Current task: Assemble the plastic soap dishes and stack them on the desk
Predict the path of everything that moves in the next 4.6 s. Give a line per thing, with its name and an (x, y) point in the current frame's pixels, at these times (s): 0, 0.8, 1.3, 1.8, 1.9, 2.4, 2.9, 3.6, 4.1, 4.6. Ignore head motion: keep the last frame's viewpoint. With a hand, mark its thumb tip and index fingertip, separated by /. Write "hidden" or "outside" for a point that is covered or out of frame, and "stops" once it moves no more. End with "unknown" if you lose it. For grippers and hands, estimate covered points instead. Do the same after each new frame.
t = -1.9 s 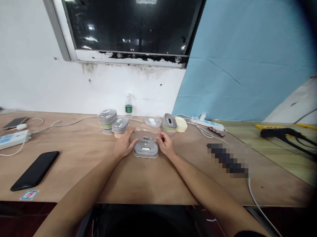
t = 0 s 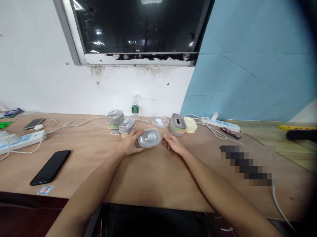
grey soap dish: (149, 139) (126, 122) stops
clear plastic lid: (150, 137) (127, 120) stops
cream soap dish tray: (190, 123) (190, 123) (190, 123) (191, 123) (190, 123) (197, 123) (153, 127) (151, 144) stops
grey soap dish: (178, 121) (178, 121) (178, 121) (178, 121) (178, 121) (178, 121) (178, 121) (178, 121) (177, 122) (165, 123)
left hand: (144, 150)/(144, 131) (129, 128)/(116, 119) (128, 125)/(117, 118) (145, 144)/(145, 140) (149, 150)/(150, 145) (149, 151)/(149, 147) (144, 142)/(139, 129) (145, 147)/(145, 143) (145, 147)/(144, 143) (144, 142)/(139, 129)
right hand: (164, 135)/(163, 141) (160, 141)/(162, 143) (160, 141)/(161, 144) (190, 128)/(189, 128) (193, 129)/(193, 126) (192, 130)/(195, 129) (159, 140)/(158, 136) (168, 136)/(167, 129) (175, 130)/(181, 128) (170, 134)/(173, 129)

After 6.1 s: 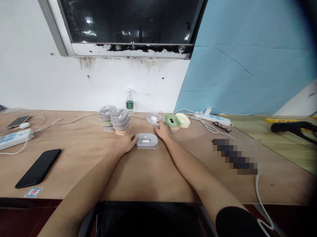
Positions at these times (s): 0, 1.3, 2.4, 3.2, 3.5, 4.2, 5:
grey soap dish: (147, 140) (146, 144) (150, 146) (148, 143) (147, 141) (136, 131) (135, 129)
clear plastic lid: (154, 119) (145, 136) (149, 142) (148, 140) (147, 138) (136, 129) (135, 127)
cream soap dish tray: (183, 119) (183, 119) (183, 119) (183, 119) (183, 119) (183, 119) (189, 108)
left hand: (138, 137)/(136, 141) (137, 133)/(135, 128) (148, 155)/(141, 140) (145, 152)/(142, 135) (145, 149)/(144, 135) (137, 139)/(134, 130) (136, 136)/(133, 127)
right hand: (156, 126)/(157, 122) (153, 132)/(152, 130) (152, 134)/(152, 134) (153, 137)/(151, 132) (152, 133)/(153, 132) (192, 125)/(192, 123) (184, 122)/(188, 119)

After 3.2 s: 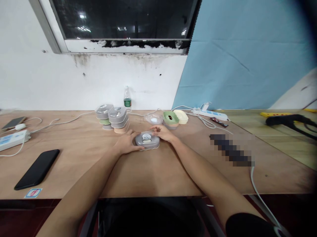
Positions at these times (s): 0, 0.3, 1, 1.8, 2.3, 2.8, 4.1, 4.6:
grey soap dish: (147, 140) (146, 138) (134, 129) (134, 127) (130, 126) stops
clear plastic lid: (147, 137) (146, 135) (134, 127) (134, 125) (130, 124) stops
cream soap dish tray: (181, 117) (181, 117) (181, 117) (186, 103) (143, 143) (149, 141) (149, 147) (150, 150)
green soap dish: (171, 117) (171, 117) (171, 117) (171, 117) (171, 117) (171, 117) (148, 138) (149, 142)
left hand: (144, 149)/(141, 133) (144, 146)/(143, 132) (136, 136)/(133, 127) (135, 133)/(132, 125) (131, 133)/(129, 124) (146, 150)/(145, 140) (140, 136)/(137, 135) (144, 142)/(139, 143)
right hand: (151, 134)/(150, 129) (150, 130)/(151, 129) (190, 121)/(190, 119) (182, 118)/(186, 115) (157, 143)/(150, 141) (166, 127)/(166, 119) (155, 131)/(153, 132) (154, 137)/(151, 133)

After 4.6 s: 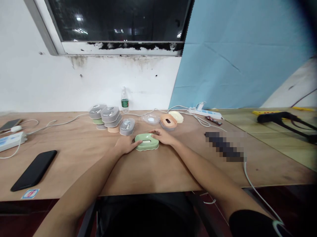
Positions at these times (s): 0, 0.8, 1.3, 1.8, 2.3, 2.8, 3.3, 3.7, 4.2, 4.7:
green soap dish: (147, 142) (146, 140) (145, 140) (145, 140) (146, 142) (146, 143) (145, 140) (133, 124) (127, 122) (126, 121)
clear plastic lid: (151, 118) (151, 120) (143, 125) (142, 124) (147, 138) (146, 139) (146, 136) (134, 120) (127, 118) (126, 118)
left hand: (142, 141)/(136, 142) (138, 137)/(135, 132) (135, 132)/(132, 127) (133, 131)/(130, 126) (137, 135)/(137, 135) (138, 137)/(138, 137) (141, 151)/(139, 130) (134, 134)/(127, 119) (129, 129)/(120, 119) (131, 130)/(127, 122)
right hand: (151, 136)/(149, 133) (157, 125)/(157, 122) (150, 129)/(151, 125) (150, 130)/(152, 124) (150, 133)/(149, 134) (149, 135)/(147, 134) (149, 131)/(149, 133) (151, 126)/(150, 128) (150, 129)/(149, 129) (188, 121)/(188, 120)

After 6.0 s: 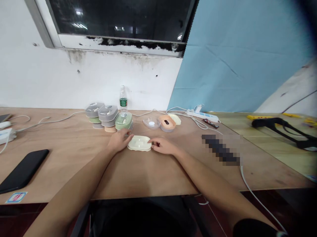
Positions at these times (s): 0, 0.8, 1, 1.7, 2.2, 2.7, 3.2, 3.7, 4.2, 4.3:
peach soap dish: (167, 122) (168, 119) (169, 114) (144, 139) (143, 142) stops
clear plastic lid: (151, 122) (151, 122) (151, 122) (151, 122) (151, 123) (153, 123) (144, 133) (141, 138) stops
left hand: (133, 135)/(132, 132) (137, 142)/(137, 137) (138, 143)/(137, 137) (135, 137)/(129, 142) (135, 139)/(129, 145) (133, 134)/(130, 131) (136, 135)/(134, 127) (131, 135)/(132, 133) (132, 135)/(133, 139) (133, 135)/(133, 140)
right hand: (152, 146)/(148, 144) (168, 127)/(171, 125) (168, 125)/(173, 123) (150, 132)/(148, 133) (152, 130)/(153, 123) (156, 128)/(158, 126) (155, 130)/(155, 127) (148, 133)/(147, 134) stops

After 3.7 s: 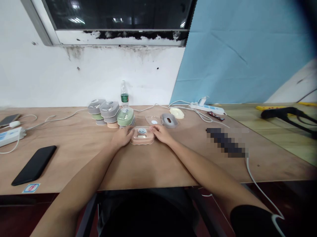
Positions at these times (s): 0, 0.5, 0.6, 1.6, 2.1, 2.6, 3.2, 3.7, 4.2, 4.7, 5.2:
peach soap dish: (143, 136) (143, 137) (144, 137) (144, 136) (129, 115) (128, 116) (136, 127) (140, 128) (143, 131) (145, 131) (146, 129)
clear plastic lid: (143, 132) (143, 133) (143, 133) (144, 133) (129, 112) (130, 112) (143, 128) (145, 129) (149, 131) (150, 131) (151, 129)
left hand: (133, 130)/(134, 128) (134, 130)/(135, 134) (135, 130)/(135, 135) (138, 131)/(136, 131) (122, 116)/(118, 115) (128, 120)/(117, 118) (141, 132)/(135, 123) (146, 140)/(141, 125) (145, 138)/(143, 124) (148, 138)/(148, 126) (150, 138)/(150, 127)
right hand: (150, 128)/(149, 129) (151, 129)/(148, 128) (152, 129)/(149, 129) (152, 137)/(150, 127) (152, 132)/(150, 126) (151, 132)/(150, 130) (144, 134)/(146, 120) (147, 130)/(148, 119) (153, 125)/(149, 122) (155, 123)/(152, 119) (157, 122)/(156, 116)

